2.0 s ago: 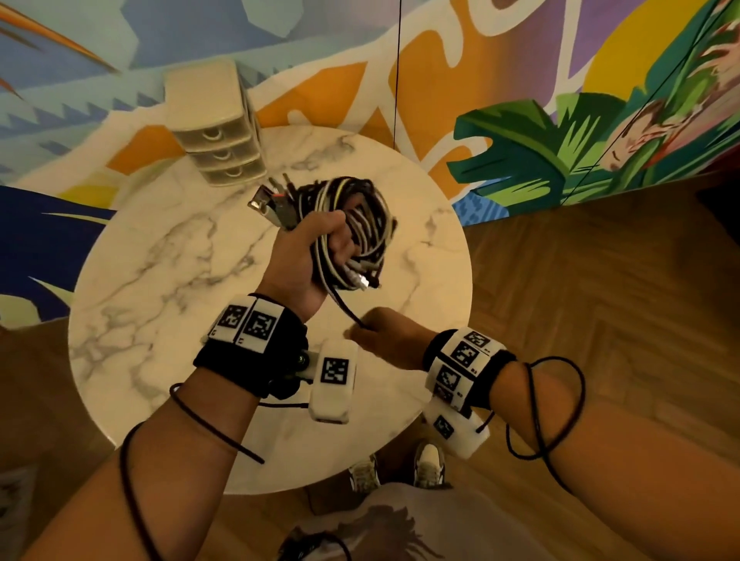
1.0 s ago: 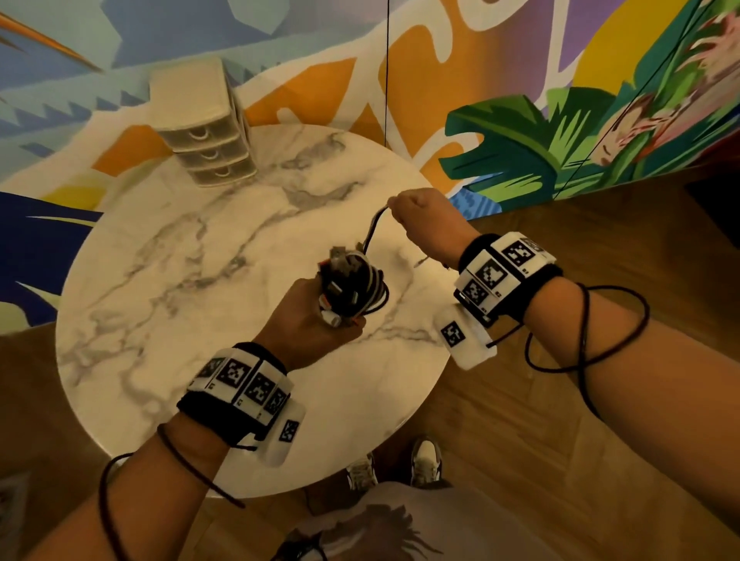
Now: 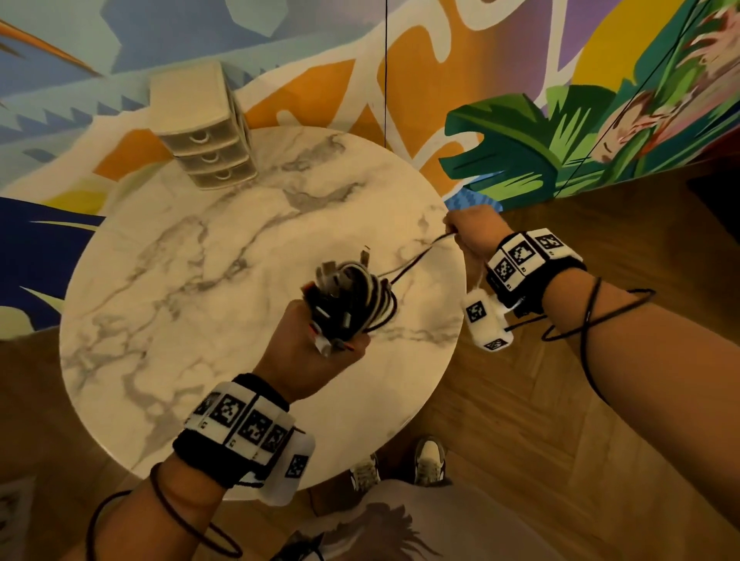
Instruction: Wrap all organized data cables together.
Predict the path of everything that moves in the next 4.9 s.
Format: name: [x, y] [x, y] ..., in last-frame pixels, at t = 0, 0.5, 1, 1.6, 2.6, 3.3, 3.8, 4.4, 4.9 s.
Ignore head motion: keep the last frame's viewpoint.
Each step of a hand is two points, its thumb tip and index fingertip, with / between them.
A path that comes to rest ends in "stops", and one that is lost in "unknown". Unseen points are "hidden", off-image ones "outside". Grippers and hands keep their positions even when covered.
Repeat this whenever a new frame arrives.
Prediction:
bundle of black and white data cables: [349, 301] [312, 242] [302, 223] [291, 172] [330, 237] [316, 242] [318, 245] [299, 225] [333, 236]
left hand: [371, 333]/[367, 303] [314, 228]/[326, 224] [298, 206]/[316, 200] [284, 154]/[299, 151] [353, 256]/[346, 269] [338, 244]/[334, 261] [312, 225]/[338, 218] [305, 222]/[309, 220] [331, 239]/[333, 246]
right hand: [455, 229]/[448, 236] [422, 289]/[425, 298] [345, 309]/[378, 326] [375, 337]/[409, 367] [378, 216]/[407, 232] [355, 201]/[355, 237] [347, 241]/[331, 233] [362, 245]/[385, 235] [341, 234]/[334, 234]

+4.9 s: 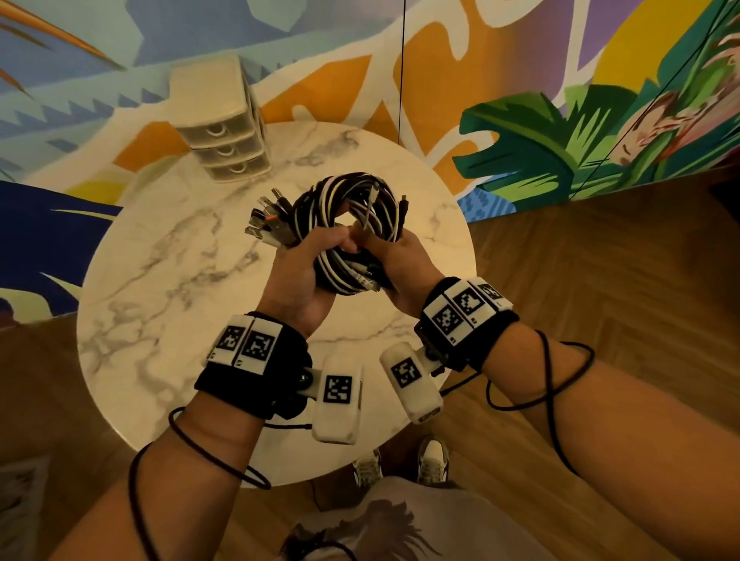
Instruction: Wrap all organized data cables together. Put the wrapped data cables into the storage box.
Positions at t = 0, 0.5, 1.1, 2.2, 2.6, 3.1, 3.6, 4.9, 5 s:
bundle of black and white data cables: [345, 229] [327, 240] [331, 256] [355, 263] [356, 278] [362, 290] [325, 292] [159, 215] [162, 206]
small clear plastic drawer: [237, 169] [237, 169] [237, 169] [237, 169] [237, 169] [237, 169] [237, 169] [212, 182] [212, 183]
left hand: [343, 232]/[344, 239] [313, 234]/[311, 232] [319, 253]/[306, 246] [344, 259]/[351, 244] [346, 273]/[346, 260] [354, 280]/[341, 286] [315, 284]/[319, 265] [150, 214]/[147, 206] [152, 204]/[151, 197]
right hand: [353, 228]/[345, 228] [387, 224]/[372, 209] [358, 210]/[348, 199] [363, 190]/[359, 164] [344, 218]/[326, 213] [349, 273]/[326, 231] [321, 273]/[299, 245] [233, 212]/[233, 193] [233, 229]/[233, 210]

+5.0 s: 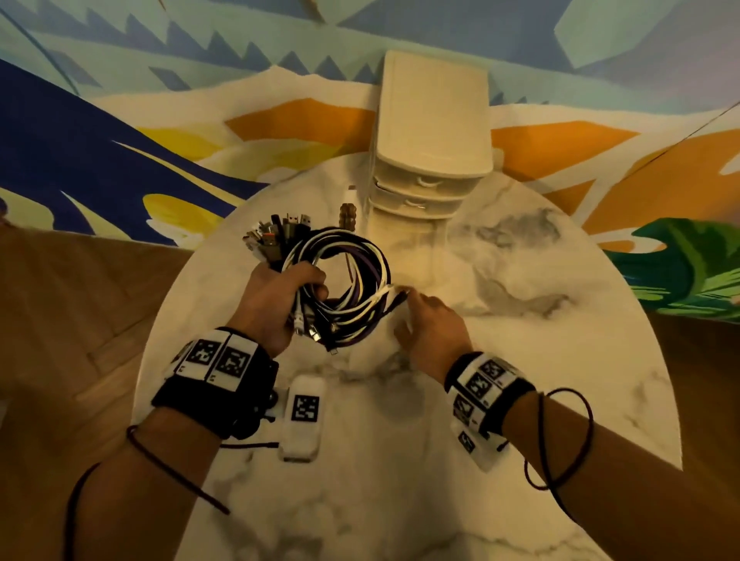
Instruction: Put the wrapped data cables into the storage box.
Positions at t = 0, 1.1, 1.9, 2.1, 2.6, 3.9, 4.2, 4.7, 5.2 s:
bundle of black and white data cables: [333, 283] [423, 262] [422, 276] [416, 296] [425, 301] [426, 291] [428, 293] [421, 282] [422, 256]
small clear plastic drawer: [407, 264] [434, 274] [445, 292] [445, 292] [445, 292] [445, 292] [445, 292] [436, 284] [431, 261]
left hand: [319, 273]/[323, 265] [422, 251]/[400, 242] [411, 263]/[396, 269] [404, 262]/[395, 264] [422, 272]/[396, 248] [412, 271]/[401, 235] [413, 271]/[403, 236] [404, 262]/[392, 230] [406, 237]/[394, 208]
right hand: [396, 322]/[396, 286] [444, 296]/[441, 302] [427, 255]/[417, 238] [407, 253]/[390, 236] [402, 246]/[396, 237] [441, 246]/[439, 240] [446, 256]/[435, 249] [441, 281]/[460, 255] [439, 245]/[474, 222]

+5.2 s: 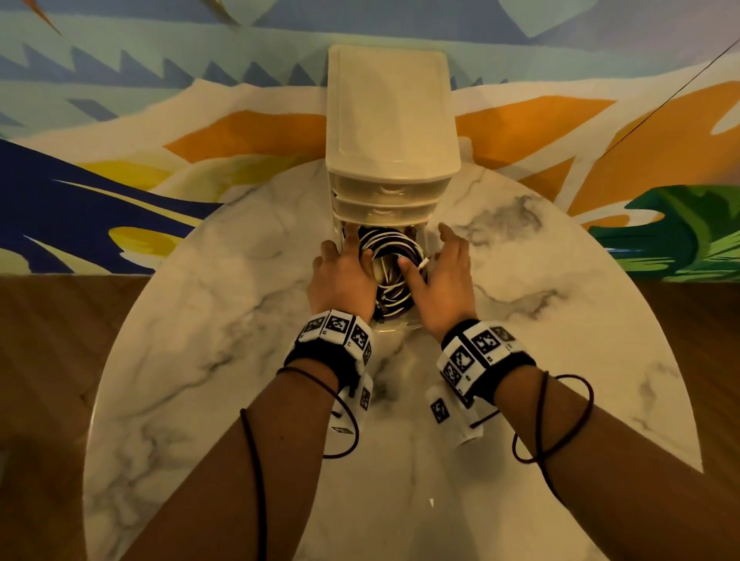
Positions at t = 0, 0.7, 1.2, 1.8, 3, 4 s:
left hand: [366, 251]/[351, 220] [371, 261]/[367, 255] [382, 305]/[381, 286] [391, 296]/[381, 288] [377, 281]/[383, 259] [390, 269]/[383, 257]
right hand: [402, 256]/[440, 225] [372, 339]/[388, 270] [387, 298]/[384, 267] [396, 281]/[394, 273] [390, 324]/[391, 259] [381, 312]/[391, 242]

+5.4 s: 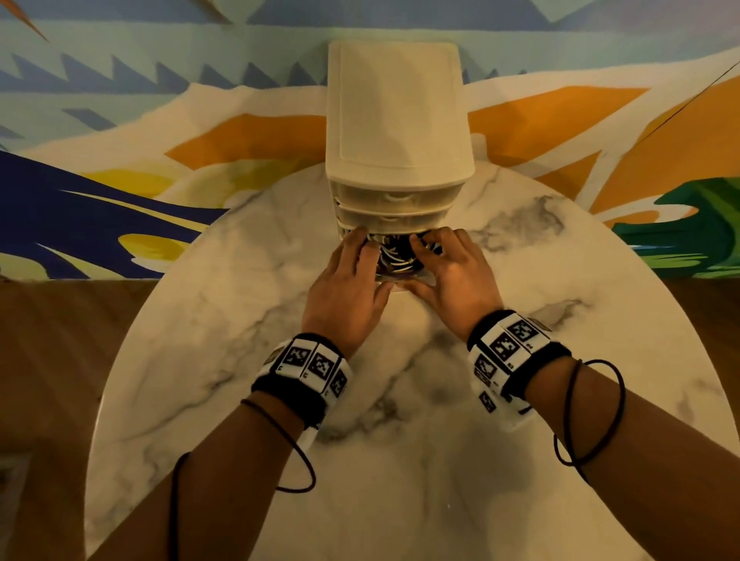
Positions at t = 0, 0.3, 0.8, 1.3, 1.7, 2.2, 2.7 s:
small clear plastic drawer: [397, 261] [397, 259] [397, 253] [395, 251] [396, 252] [391, 250] [392, 238]
left hand: [387, 284]/[374, 246] [386, 282]/[379, 249] [380, 273]/[374, 247] [374, 266]/[362, 255] [373, 265]/[366, 261] [372, 255]/[342, 248] [373, 292]/[378, 248]
right hand: [402, 286]/[416, 243] [406, 279]/[417, 246] [408, 264]/[412, 256] [423, 257]/[435, 233] [421, 261]/[430, 241] [421, 256]/[437, 271] [406, 269]/[401, 242]

